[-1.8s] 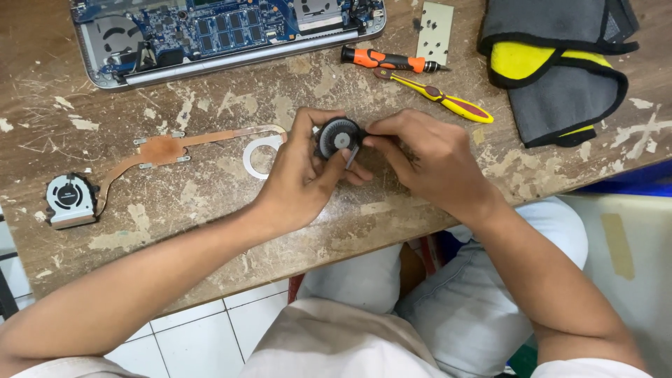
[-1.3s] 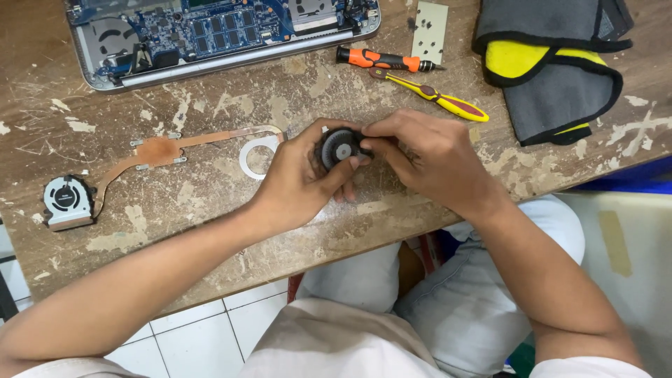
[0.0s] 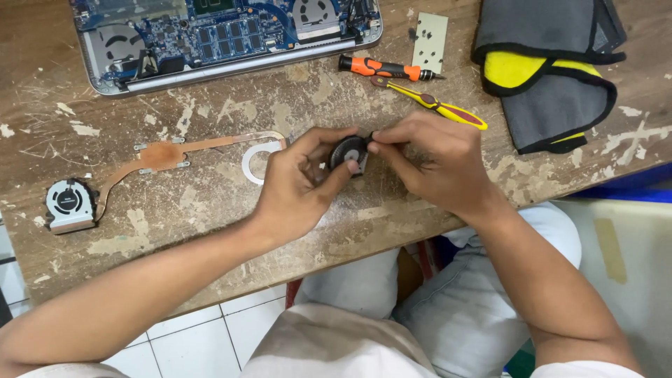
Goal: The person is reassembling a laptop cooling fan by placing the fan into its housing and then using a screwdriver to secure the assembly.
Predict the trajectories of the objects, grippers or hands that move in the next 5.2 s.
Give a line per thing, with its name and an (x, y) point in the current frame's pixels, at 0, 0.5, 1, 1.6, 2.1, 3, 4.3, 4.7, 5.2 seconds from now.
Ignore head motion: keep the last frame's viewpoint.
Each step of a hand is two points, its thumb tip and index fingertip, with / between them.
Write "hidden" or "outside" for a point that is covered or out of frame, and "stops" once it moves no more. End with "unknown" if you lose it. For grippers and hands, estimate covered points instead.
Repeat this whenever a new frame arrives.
round black blower fan with exposed blades: (350, 155) (351, 149) (346, 153) (347, 155) (347, 155) (346, 152) (349, 138) (351, 144) (339, 144)
small black cleaning brush: hidden (399, 141) (397, 145) (394, 148) (394, 148) (394, 145) (390, 146) (397, 140) (384, 145)
left hand: (357, 166)/(358, 136) (354, 152)/(349, 143) (350, 149)/(340, 145) (351, 152)/(344, 143) (356, 159)/(349, 142) (345, 152)/(355, 121) (347, 145)/(350, 110) (346, 152)/(356, 120) (326, 139)/(324, 125)
right hand: (371, 143)/(377, 139) (370, 147)/(378, 146) (366, 154)/(376, 150) (364, 156)/(375, 153) (366, 154)/(375, 154) (364, 150)/(372, 147) (364, 140)/(368, 141) (372, 132)/(370, 135) (361, 147)/(361, 146)

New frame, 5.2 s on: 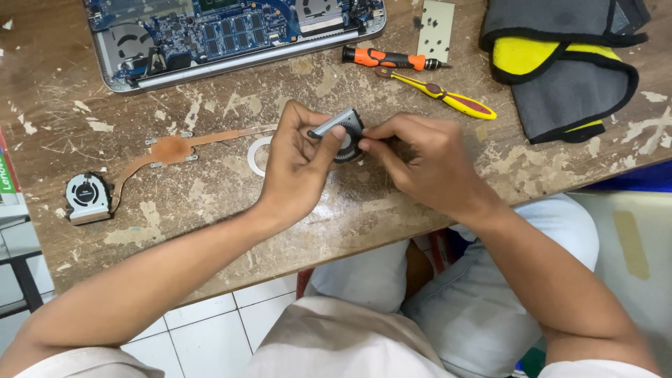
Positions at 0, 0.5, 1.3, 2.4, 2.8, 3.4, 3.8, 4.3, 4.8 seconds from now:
round black blower fan with exposed blades: (342, 138) (352, 136) (346, 136) (335, 140) (336, 145) (330, 143) (337, 143) (362, 115) (369, 122)
small black cleaning brush: (386, 138) (398, 127) (393, 125) (383, 138) (376, 146) (368, 154) (380, 129) (389, 85) (424, 75)
left hand: (329, 133)/(328, 119) (343, 138)/(361, 112) (339, 127)/(344, 124) (345, 128)/(338, 119) (316, 116)/(348, 117) (305, 112)/(343, 121) (316, 115)/(350, 119) (348, 98)/(369, 83) (373, 103)/(381, 99)
right hand: (363, 140)/(364, 139) (373, 130)/(375, 127) (363, 132)/(371, 130) (355, 142)/(366, 139) (347, 152)/(358, 147) (338, 159)/(348, 153) (354, 131)/(364, 126) (373, 94)/(378, 81) (419, 81)/(423, 70)

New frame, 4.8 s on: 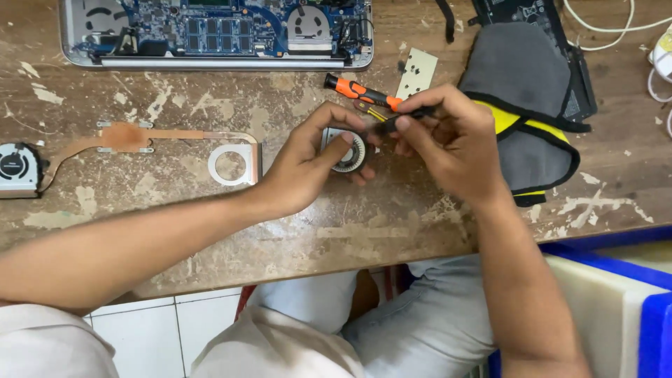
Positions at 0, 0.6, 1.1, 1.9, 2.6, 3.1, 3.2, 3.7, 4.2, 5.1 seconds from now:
round black blower fan with exposed blades: (344, 150) (348, 155) (349, 154) (351, 156) (349, 156) (349, 156) (349, 156) (350, 157) (351, 159) (353, 173)
small black cleaning brush: (404, 118) (400, 133) (399, 132) (400, 130) (401, 136) (401, 136) (401, 136) (394, 143) (394, 144) (405, 150)
left hand: (352, 133)/(361, 130) (376, 148)/(380, 150) (374, 148)/(372, 152) (362, 135)/(379, 147) (375, 149)/(377, 153) (374, 149)/(375, 155) (374, 147)/(376, 155) (375, 149)/(375, 159) (376, 151)/(381, 159) (378, 162)/(376, 180)
right hand: (398, 122)/(404, 113) (392, 140)/(392, 127) (392, 138)/(393, 127) (396, 139)/(400, 125) (387, 142)/(393, 137) (389, 140)/(394, 136) (390, 141)/(394, 134) (385, 147)/(380, 132) (391, 147)/(382, 133) (382, 148)/(392, 161)

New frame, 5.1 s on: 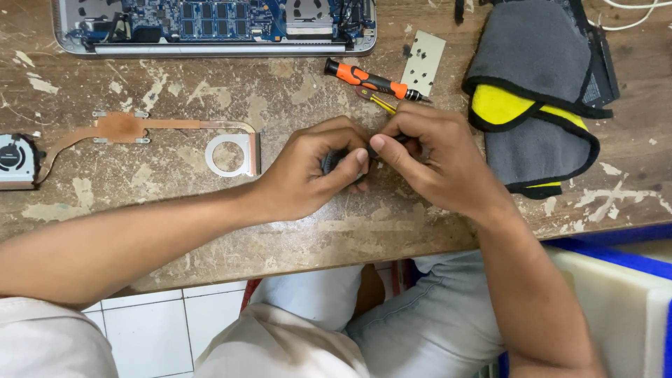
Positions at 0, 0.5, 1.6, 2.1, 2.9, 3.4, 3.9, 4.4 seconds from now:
round black blower fan with exposed blades: (341, 165) (343, 163) (344, 162) (344, 159) (349, 155) (361, 152) (367, 153) (369, 152)
small black cleaning brush: (397, 141) (399, 138) (399, 137) (405, 135) (415, 128) (419, 126) (415, 129) (412, 129)
left hand: (367, 153)/(365, 172) (370, 152)/(373, 167) (361, 148)/(375, 161) (349, 153)/(369, 150) (369, 168)/(378, 146) (373, 176)/(361, 137) (373, 174)/(369, 141) (368, 169)/(371, 155)
right hand: (372, 139)/(383, 153) (373, 142)/(383, 152) (374, 143)/(375, 142) (379, 138)/(378, 140) (387, 139)/(385, 137) (397, 135)/(395, 135) (393, 138)/(389, 138) (390, 139)/(387, 137)

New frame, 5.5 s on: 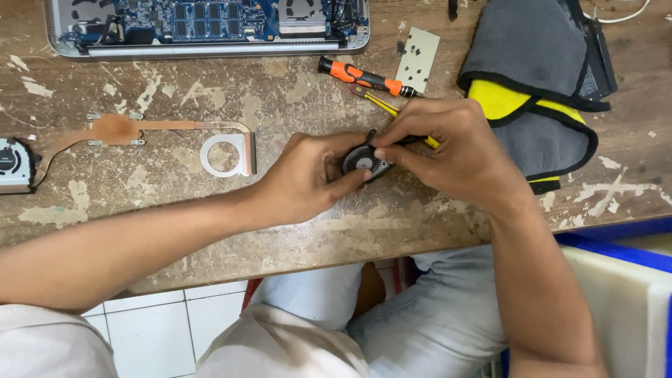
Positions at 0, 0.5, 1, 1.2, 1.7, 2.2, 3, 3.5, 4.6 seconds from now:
round black blower fan with exposed blades: (365, 162) (365, 149) (360, 151) (359, 152) (355, 155) (355, 141) (354, 158) (358, 156) (347, 143)
small black cleaning brush: (406, 140) (399, 127) (403, 126) (400, 130) (393, 139) (400, 135) (392, 139) (400, 134) (389, 132)
left hand: (371, 176)/(376, 167) (367, 168)/(384, 142) (368, 166)/(362, 138) (368, 167)/(364, 141) (368, 167)/(371, 126) (362, 158)/(353, 123) (367, 169)/(371, 145) (368, 168)/(365, 113) (366, 160)/(364, 153)
right hand: (373, 152)/(374, 147) (384, 136)/(373, 130) (381, 135)/(374, 131) (380, 137)/(378, 135) (373, 145)/(380, 126) (383, 136)/(388, 131) (371, 145)/(376, 140) (374, 142)/(386, 127) (364, 134)/(385, 129)

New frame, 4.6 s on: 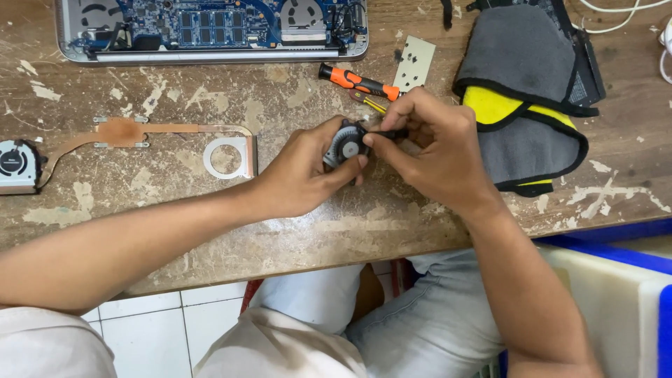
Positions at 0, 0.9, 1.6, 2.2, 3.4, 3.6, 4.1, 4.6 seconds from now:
round black blower fan with exposed blades: (348, 146) (350, 147) (348, 159) (350, 141) (343, 162) (342, 163) (348, 144) (345, 132)
small black cleaning brush: (388, 134) (389, 139) (384, 148) (389, 135) hidden hidden (402, 119) (401, 107)
left hand: (366, 162)/(364, 155) (361, 164)/(360, 158) (367, 169)/(359, 172) (358, 159)/(359, 150) (358, 170)/(354, 177) (355, 171)/(351, 177) (356, 164)/(352, 144) (357, 146)/(348, 128)
right hand: (364, 137)/(384, 132) (370, 143)/(382, 135) (359, 150)/(369, 146) (368, 138)/(383, 135) (356, 158)/(363, 161) (349, 159)/(361, 163) (380, 117)/(402, 117) (384, 118)/(403, 96)

